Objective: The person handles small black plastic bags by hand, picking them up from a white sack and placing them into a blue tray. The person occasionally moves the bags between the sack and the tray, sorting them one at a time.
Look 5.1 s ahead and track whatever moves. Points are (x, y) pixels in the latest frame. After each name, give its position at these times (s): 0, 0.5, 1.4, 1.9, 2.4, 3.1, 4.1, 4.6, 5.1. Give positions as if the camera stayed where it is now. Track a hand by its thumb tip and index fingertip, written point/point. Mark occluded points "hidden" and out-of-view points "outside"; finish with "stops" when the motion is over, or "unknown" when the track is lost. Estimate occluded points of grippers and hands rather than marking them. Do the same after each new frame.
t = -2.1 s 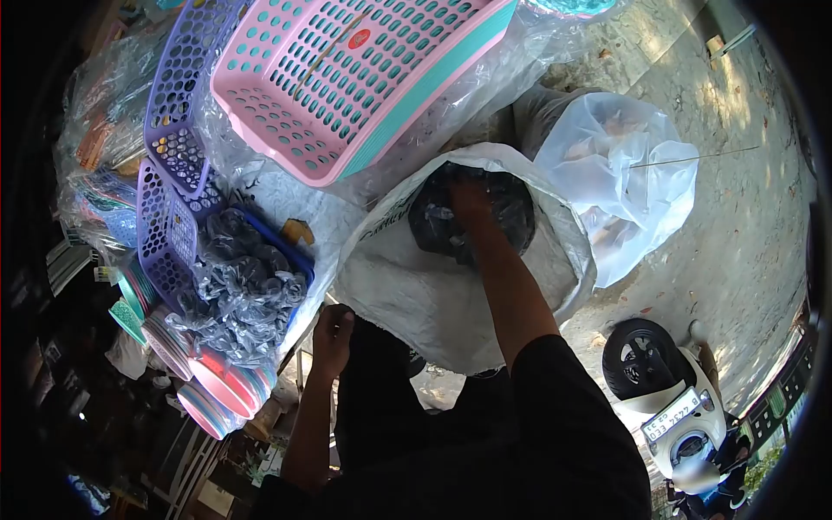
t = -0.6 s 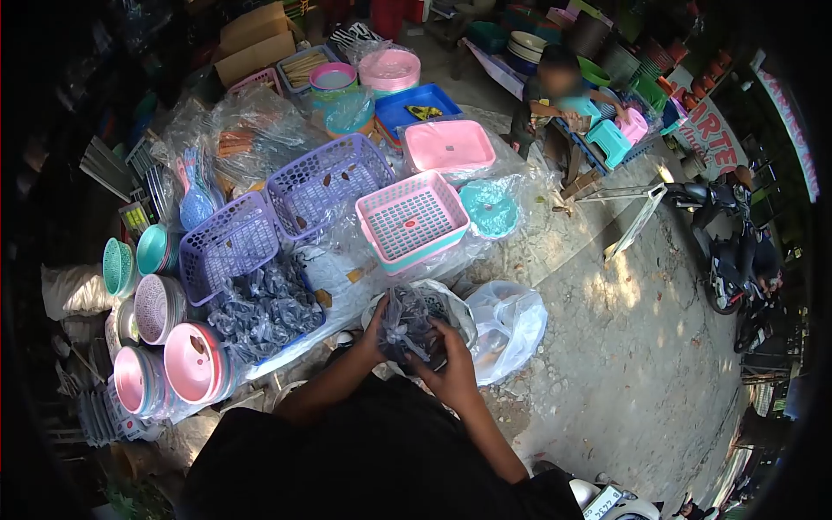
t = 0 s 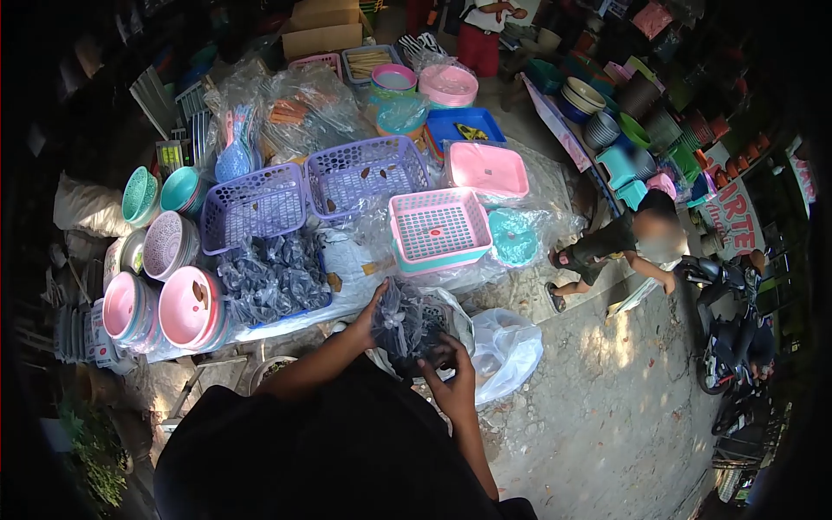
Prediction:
small black plastic bag bundle: (408, 330) (409, 331) (512, 362) (408, 317) (342, 241) (325, 190) (327, 183) stops
left hand: (388, 279)/(414, 292) (400, 284)/(426, 299) (408, 308)/(424, 305) (389, 299)/(410, 307) (324, 252)/(344, 261) (278, 240)/(285, 246) (377, 306)/(374, 295) (379, 326)/(373, 305) (382, 328)/(372, 306)
right hand: (420, 367)/(441, 338) (404, 362)/(427, 325) (537, 363)/(521, 342) (401, 325)/(416, 301) (337, 255)/(350, 236) (328, 202)/(329, 176) (414, 362)/(422, 361) (411, 355)/(426, 345) (429, 349)/(437, 342)

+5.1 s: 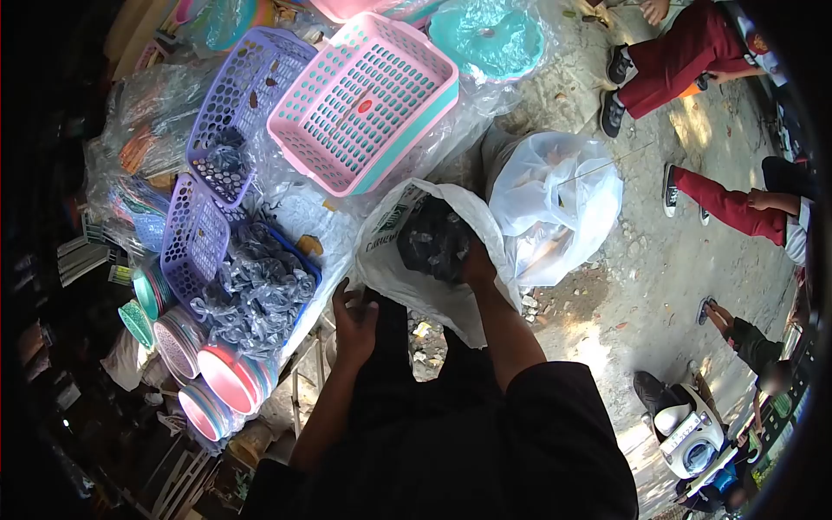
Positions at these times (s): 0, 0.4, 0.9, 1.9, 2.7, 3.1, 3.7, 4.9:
small black plastic bag bundle: hidden (435, 270) (411, 357) (419, 410) (454, 377) (552, 331) (502, 325) (217, 144)
left hand: (373, 306)/(345, 283) (383, 311)/(368, 279) (364, 300)/(425, 293) (382, 339)/(441, 333) (401, 403)/(437, 328) (380, 426)/(419, 382) (366, 364)/(393, 336) (212, 263)/(234, 251)
right hand: (466, 251)/(472, 235) (448, 303)/(453, 264) (424, 421)/(432, 399) (431, 485)/(461, 487) (466, 383)/(474, 324) (585, 324)/(547, 302) (516, 318)/(492, 300) (220, 157)/(205, 137)

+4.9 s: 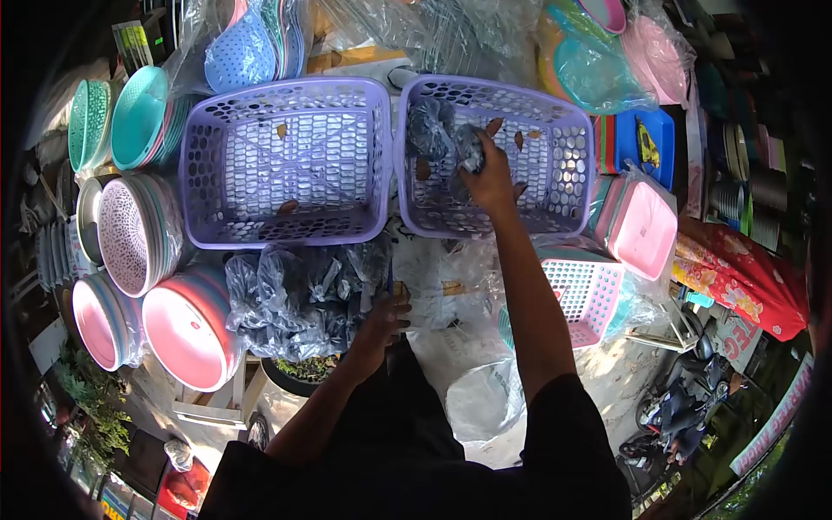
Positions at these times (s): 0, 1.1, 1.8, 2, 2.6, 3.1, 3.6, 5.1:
small black plastic bag bundle: (468, 151) (460, 132) stops
small black plastic bag bundle: hidden hidden hidden hidden (499, 384) (466, 385) (429, 390) (483, 359)
left hand: (391, 314)/(400, 299) (423, 365)/(423, 345) (412, 413)/(405, 394) (410, 419)/(405, 402) (466, 445)/(464, 423) (461, 417)/(497, 409) (403, 387)/(456, 400) (446, 459)/(478, 412)
right hand: (460, 172)/(476, 132) (455, 422)/(462, 428) (436, 356)/(459, 347) (438, 362)/(460, 352) (496, 436)/(522, 419) (485, 481)/(500, 473) (441, 519)/(479, 519) (482, 429)/(507, 382)

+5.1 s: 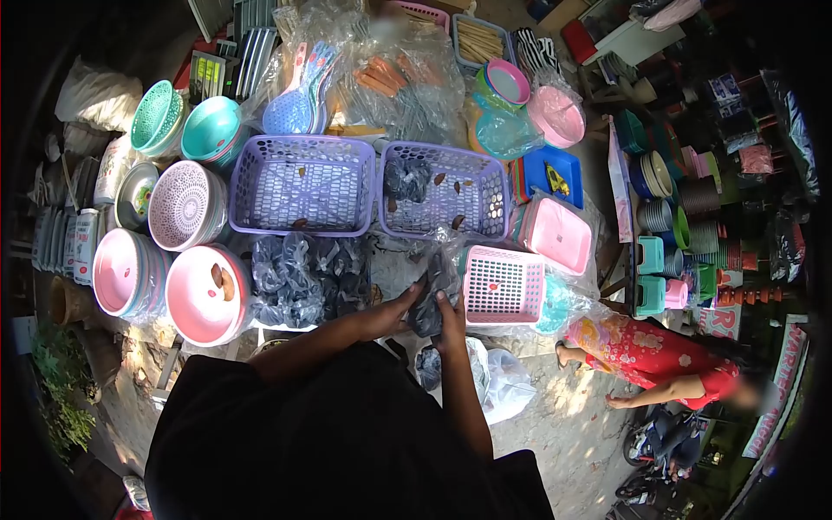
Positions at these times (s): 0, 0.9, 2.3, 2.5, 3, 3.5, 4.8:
small black plastic bag bundle: (435, 294) (417, 296) (354, 297) stops
small black plastic bag bundle: hidden hidden hidden hidden hidden (431, 370) (478, 391)
left hand: (411, 281)/(430, 284) (359, 290)/(365, 281) (328, 293)/(328, 265) (326, 290)/(326, 263) (388, 345)/(390, 322) (421, 378)/(420, 369) (462, 356)/(478, 372)
right hand: (435, 297)/(448, 278) (420, 299)/(424, 284) (394, 346)/(408, 323) (431, 376)/(447, 363) (428, 384)/(433, 382) (424, 375)/(433, 367) (480, 411)/(493, 408)

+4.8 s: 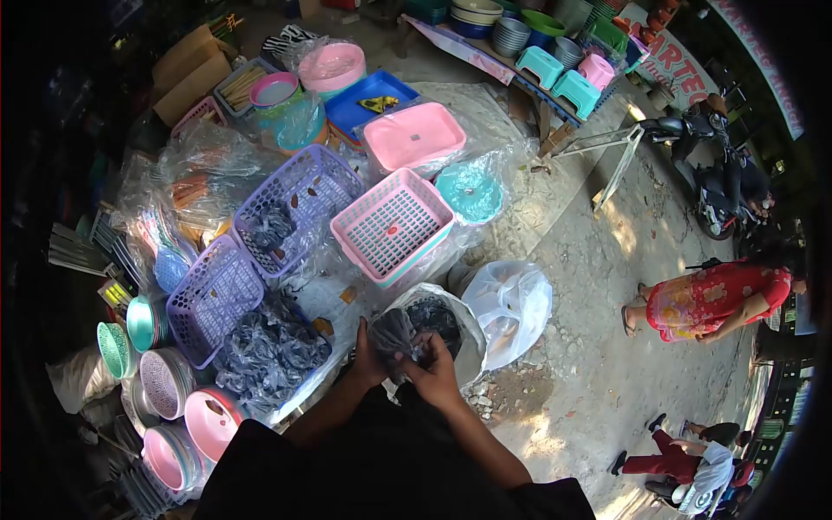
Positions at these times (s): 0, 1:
small black plastic bag bundle: (395, 338) (305, 299)
left hand: (360, 318)/(397, 318) (285, 267)/(320, 265)
right hand: (398, 358)/(411, 344) (319, 342)/(330, 310)

